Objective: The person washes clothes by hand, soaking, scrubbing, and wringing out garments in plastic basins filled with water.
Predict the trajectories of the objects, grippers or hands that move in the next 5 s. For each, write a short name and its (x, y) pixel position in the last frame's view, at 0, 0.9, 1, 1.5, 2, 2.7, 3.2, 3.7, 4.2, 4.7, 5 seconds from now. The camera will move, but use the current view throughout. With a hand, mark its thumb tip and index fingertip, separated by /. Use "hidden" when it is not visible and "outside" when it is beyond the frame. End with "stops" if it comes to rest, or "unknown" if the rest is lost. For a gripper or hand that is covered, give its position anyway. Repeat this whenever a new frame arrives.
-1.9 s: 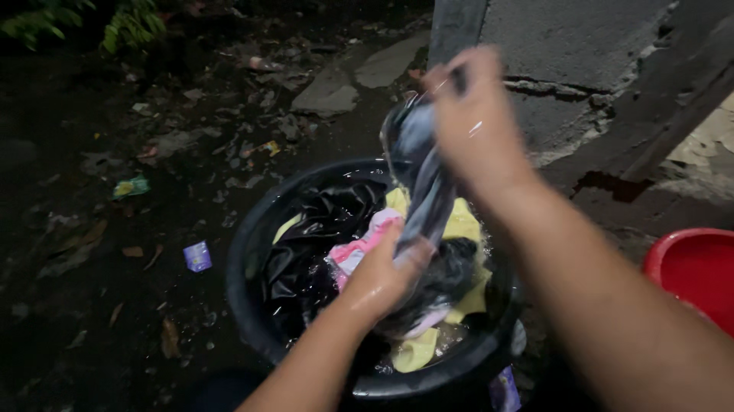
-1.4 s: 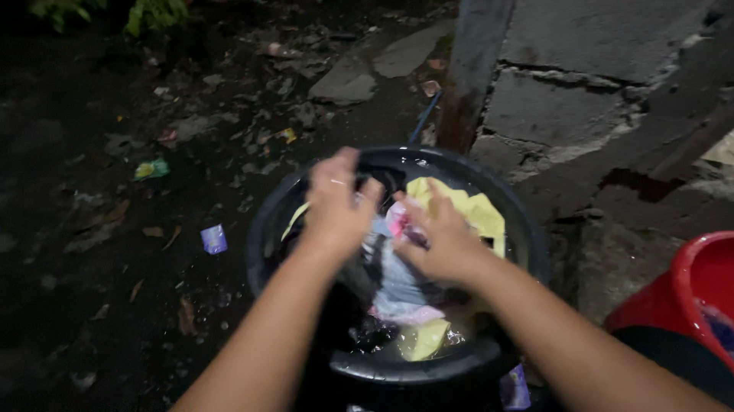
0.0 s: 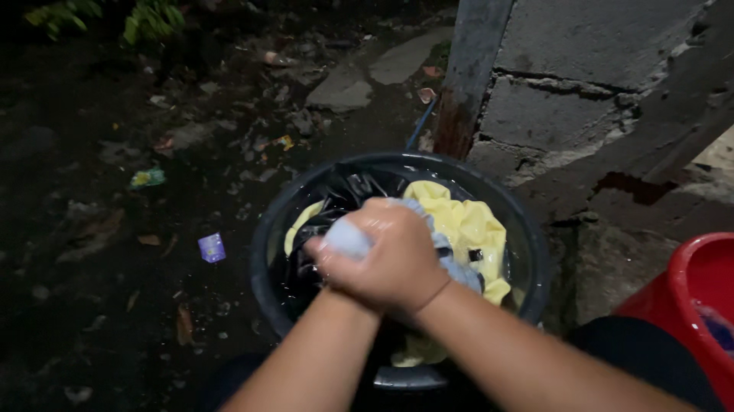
light blue-grey garment: (396, 229) (383, 273) (387, 274) (383, 295) (386, 276) (645, 243) stops
royal blue garment: (719, 332) (719, 332) (719, 332) (719, 332) (719, 332) (719, 332) (719, 332) (719, 332) outside outside outside
left hand: (397, 205)/(418, 205) (391, 249)/(365, 219) (391, 249)/(366, 228) (373, 249)/(349, 208) (386, 256)/(368, 217) (477, 206)/(442, 166) outside outside/(733, 309) (724, 281)/(715, 305) outside outside
right hand: (328, 243)/(352, 235) (388, 262)/(391, 217) (389, 255)/(393, 226) (356, 228)/(346, 199) (379, 238)/(382, 212) (522, 225)/(534, 176) (638, 301)/(655, 278) (651, 360)/(644, 357) outside outside outside

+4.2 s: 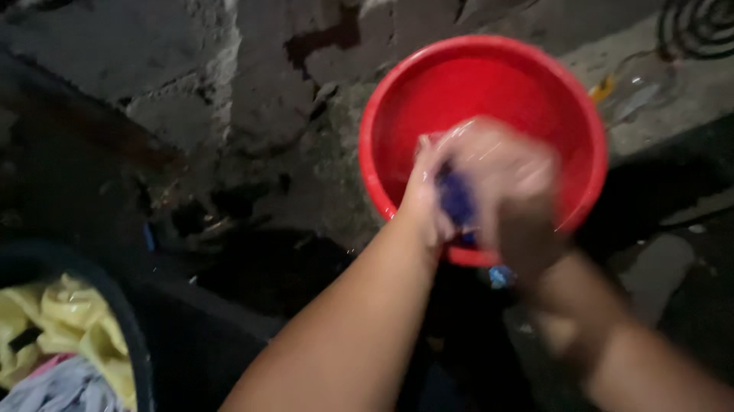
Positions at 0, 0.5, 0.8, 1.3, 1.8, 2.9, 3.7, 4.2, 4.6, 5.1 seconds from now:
royal blue garment: (456, 200) (489, 193) (504, 165) (484, 182) (491, 181) (486, 194) (464, 157) (498, 186) (486, 200) (500, 157)
left hand: (428, 141)/(449, 160) (493, 156)/(495, 153) (456, 134)/(453, 116) (462, 131)/(485, 143) (454, 152)/(418, 163) (450, 154)/(424, 177) (438, 147)/(472, 158) (484, 151)/(488, 172) (464, 160)/(425, 172) (502, 158)/(480, 140)
right hand: (460, 170)/(444, 183) (487, 123)/(491, 132) (511, 106)/(503, 121) (495, 91)/(496, 123) (468, 197)/(469, 190) (501, 173)/(517, 163) (451, 142)/(443, 134) (523, 93)/(533, 109) (497, 215)/(502, 211) (513, 138)/(505, 124)

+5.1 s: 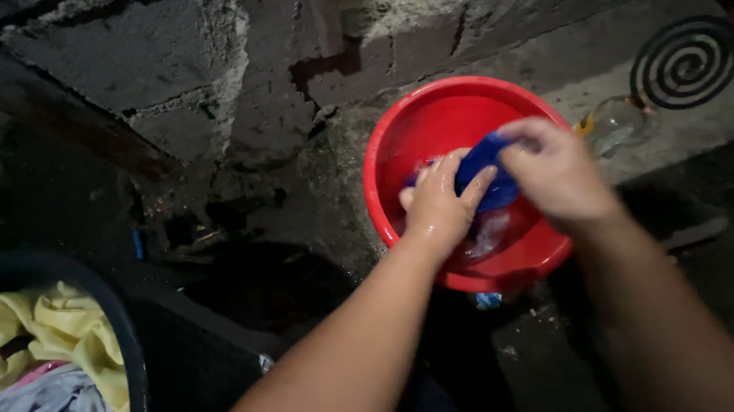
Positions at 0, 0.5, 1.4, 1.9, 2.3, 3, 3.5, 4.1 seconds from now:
royal blue garment: (486, 172) (511, 195) (593, 110) (505, 164) (539, 153) (529, 150) (549, 168) (517, 178)
left hand: (487, 173)/(466, 155) (476, 168)/(484, 131) (523, 255)/(461, 140) (525, 198)/(493, 108) (553, 80)/(506, 58) (478, 70)/(488, 83) (561, 108)/(539, 103) (509, 140)/(536, 152)
right hand: (498, 154)/(490, 141) (543, 155)/(563, 131) outside/(662, 8) (518, 228)/(584, 133) (538, 166)/(543, 140) (542, 205)/(560, 128) (619, 128)/(540, 119) (532, 152)/(539, 146)

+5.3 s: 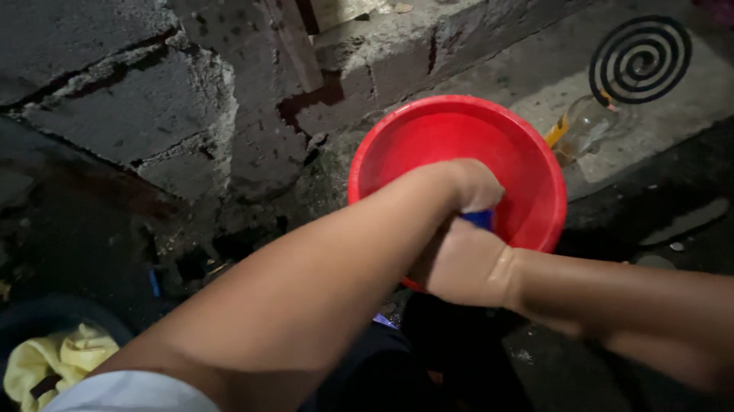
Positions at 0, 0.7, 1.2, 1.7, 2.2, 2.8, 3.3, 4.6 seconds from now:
light blue-grey garment: (94, 411) (94, 411) (94, 411) (94, 411) (110, 374) outside outside outside
royal blue garment: (478, 217) (442, 205) hidden hidden outside outside outside outside
left hand: (502, 191)/(488, 198) (443, 173)/(449, 189) outside/(8, 219) outside outside/(48, 400) outside outside outside
right hand: (413, 263)/(386, 250) (437, 276)/(421, 266) (158, 180)/(148, 162) (70, 304)/(80, 246) (128, 399)/(108, 341) outside outside outside

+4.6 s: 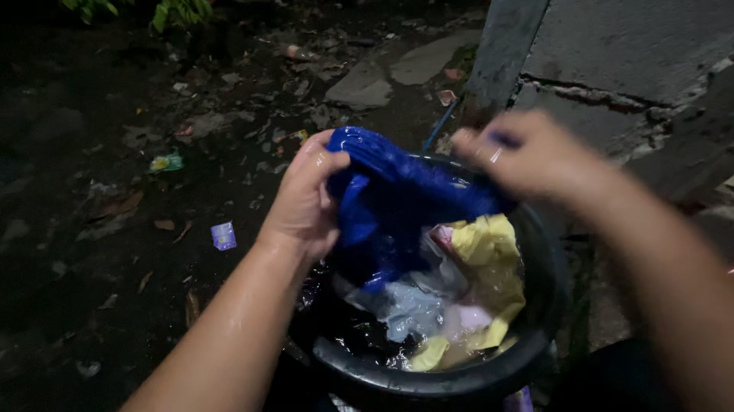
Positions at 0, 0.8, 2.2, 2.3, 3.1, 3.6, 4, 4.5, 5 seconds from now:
royal blue garment: (390, 200) (420, 247) (423, 268) (419, 264) (435, 273) (420, 275) stops
red plastic bucket: (668, 319) (668, 319) (668, 319) (668, 319) (668, 319) outside (700, 317) (614, 272) (625, 259)
left hand: (361, 166)/(359, 144) (402, 172)/(434, 189) (420, 263)/(399, 219) (425, 301)/(397, 243) (475, 271)/(423, 234) (580, 324)/(515, 252) (585, 325)/(523, 256) (582, 315)/(523, 247) (573, 315)/(528, 236)
right hand: (458, 141)/(484, 137) (400, 200)/(386, 211) (417, 269)/(421, 224) (418, 317)/(417, 249) (642, 306)/(672, 267) outside (732, 347)/(722, 344) (589, 259)/(587, 259) (582, 260)/(580, 253)

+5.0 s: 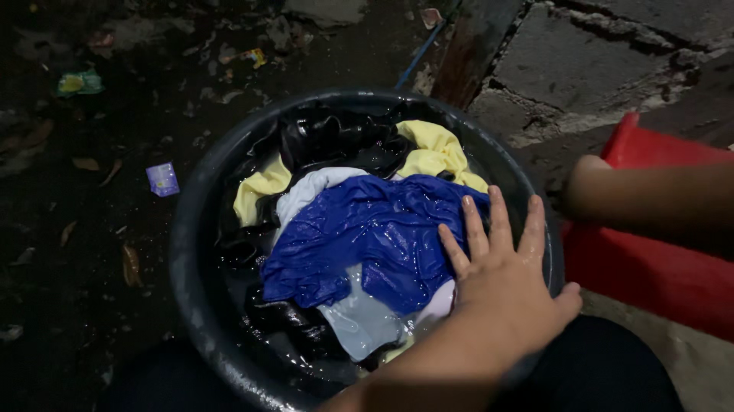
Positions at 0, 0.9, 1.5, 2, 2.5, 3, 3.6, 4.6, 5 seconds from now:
light blue-grey garment: (360, 318) (360, 318) (360, 318) (360, 318) (366, 288) (399, 323) (382, 220) (360, 176) (364, 220)
royal blue garment: (367, 238) (367, 238) (367, 238) (386, 228) (374, 234) (411, 250) (381, 297) stops
red plastic bucket: (654, 229) outside (719, 341) stops
yellow garment: (438, 154) (438, 154) (438, 154) (438, 154) (438, 154) (438, 154) (438, 154) (479, 159) (449, 190)
pink garment: (438, 301) (438, 301) (438, 301) (438, 301) (438, 301) (438, 301) (438, 301) (451, 215) (388, 184)
left hand: (573, 295)/(528, 194) (589, 308)/(528, 212) (398, 238)/(371, 164) (365, 252)/(337, 191) (354, 285)/(343, 216) (353, 261)/(346, 212) (365, 254)/(346, 153) (322, 175)/(310, 166) (378, 305)/(356, 178)
right hand: (574, 215)/(572, 207) (711, 330)/outside (680, 309)/(704, 257) (367, 265)/(384, 183) (378, 265)/(393, 204) (426, 221)/(436, 190) (415, 269)/(404, 177) (435, 188)/(445, 156) (399, 327)/(382, 199)

